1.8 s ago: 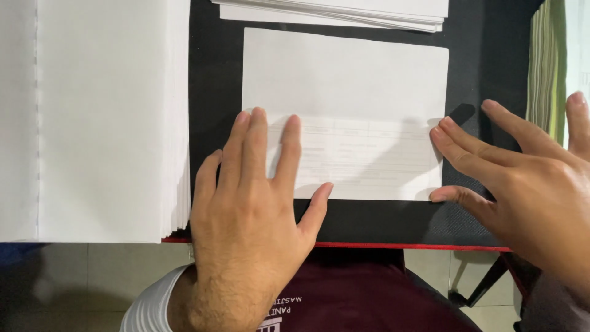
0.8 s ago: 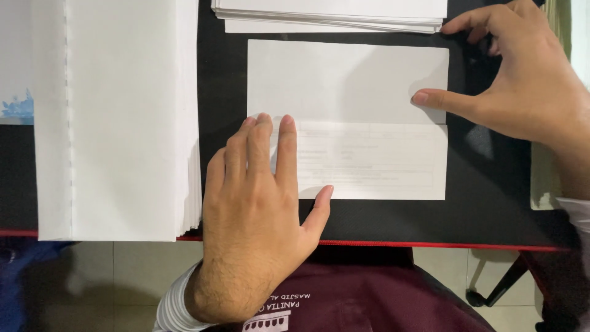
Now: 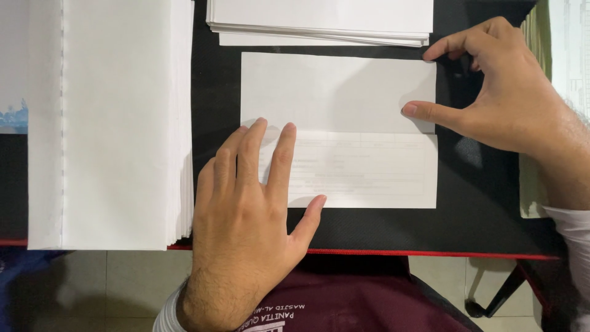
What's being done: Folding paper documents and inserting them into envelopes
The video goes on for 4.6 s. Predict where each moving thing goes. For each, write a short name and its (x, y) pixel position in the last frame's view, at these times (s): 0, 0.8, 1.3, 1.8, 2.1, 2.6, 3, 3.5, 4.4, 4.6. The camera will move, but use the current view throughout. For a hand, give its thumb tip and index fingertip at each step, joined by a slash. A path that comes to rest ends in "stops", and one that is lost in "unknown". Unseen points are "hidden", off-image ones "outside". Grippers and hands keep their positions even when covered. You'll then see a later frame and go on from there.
white printed paper form: (338, 131) (361, 124) (374, 213) (379, 190) (378, 173) (369, 170) (367, 168) (367, 168) (374, 171) (359, 171)
left hand: (324, 191)/(288, 128) (294, 160)/(113, 139) (298, 253)/(321, 253) (380, 220)/(394, 219) (402, 236)/(395, 197) (429, 264)/(420, 181) (443, 249)/(422, 175) (444, 247)/(423, 174) (430, 262)/(410, 176) (408, 240)/(373, 155)

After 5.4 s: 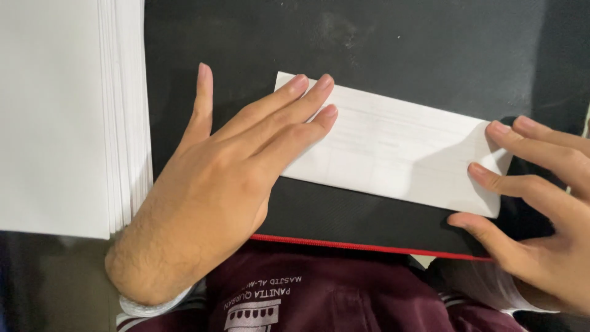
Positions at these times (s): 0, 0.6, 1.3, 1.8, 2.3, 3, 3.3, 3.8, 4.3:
white printed paper form: (387, 146) (385, 137) (366, 131) (370, 133) (389, 129) (402, 133) (388, 135) (391, 134) (397, 143)
left hand: (253, 155)/(330, 113) (278, 140)/(347, 102) (273, 130)/(303, 125) (273, 137)/(317, 115) (250, 68)/(310, 67) (274, 157)/(312, 105) (224, 145)/(264, 111) (259, 149)/(259, 71) outside
right hand: (453, 216)/(479, 174) (451, 202)/(487, 165) (313, 169)/(341, 76) (325, 165)/(325, 72) (395, 171)/(403, 89) (482, 190)/(497, 104) (482, 191)/(507, 102) (486, 196)/(531, 104) (483, 68)/(511, 5)

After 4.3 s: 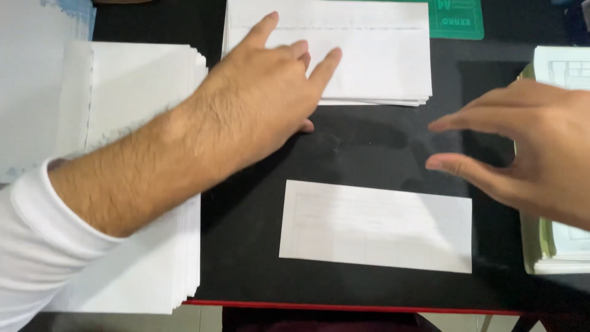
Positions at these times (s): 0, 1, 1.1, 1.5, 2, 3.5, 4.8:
white printed paper form: (376, 226) (391, 219) (410, 200) (382, 135) (397, 165) (345, 130) (359, 137)
white paper envelope: (330, 48) (440, 4) (449, 16) (378, 209) (374, 222) (385, 218) (373, 224)
left hand: (297, 126)/(334, 45) outside/(367, 7) (313, 87)/(379, 95) (346, 262)/(363, 255) (357, 217)/(369, 170) (375, 239)/(415, 183) (414, 264)/(429, 204)
right hand: (427, 174)/(437, 132) (428, 206)/(413, 184) (440, 192)/(419, 170) (462, 146)/(417, 171) (433, 202)/(412, 179) (434, 191)/(419, 201) (434, 211)/(421, 221)

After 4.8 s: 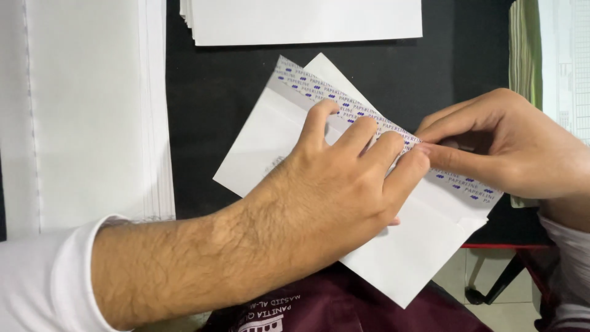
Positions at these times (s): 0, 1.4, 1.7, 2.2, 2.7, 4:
white printed paper form: (336, 78) (428, 132) (401, 148) (385, 128) (380, 124) hidden
white paper envelope: (358, 180) (309, 177) (312, 187) (316, 168) (324, 163) (323, 158)
left hand: (396, 213)/(410, 146) (342, 202)/(369, 201) (340, 197)/(366, 207) (363, 173)/(374, 183) (376, 168)/(381, 183) (383, 206)/(387, 212)
right hand: (417, 158)/(404, 170) (467, 115)/(445, 79) (414, 136)/(391, 115) (392, 132)/(387, 121) (395, 130)/(400, 127) (379, 169)/(384, 156)

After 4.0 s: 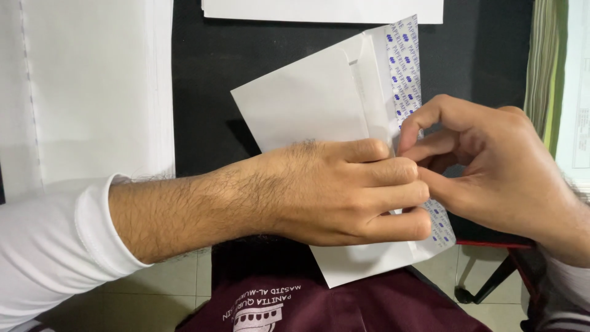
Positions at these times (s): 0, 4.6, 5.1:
white paper envelope: (339, 152) (85, 98) (77, 105)
left hand: (402, 206)/(404, 213) (156, 234)/(124, 184) (151, 228)/(124, 196)
right hand: (397, 167)/(403, 154) (184, 127)/outside (143, 90)/outside

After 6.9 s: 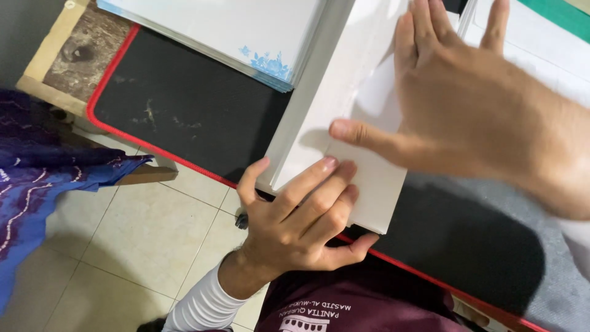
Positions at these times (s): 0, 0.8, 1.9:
white paper envelope: (360, 101) (360, 112) (400, 93)
left hand: (380, 233)/(345, 203) (381, 231)/(352, 196) (476, 249)/(387, 167)
right hand: (329, 137)/(407, 6) (352, 87)/(455, 80) unknown

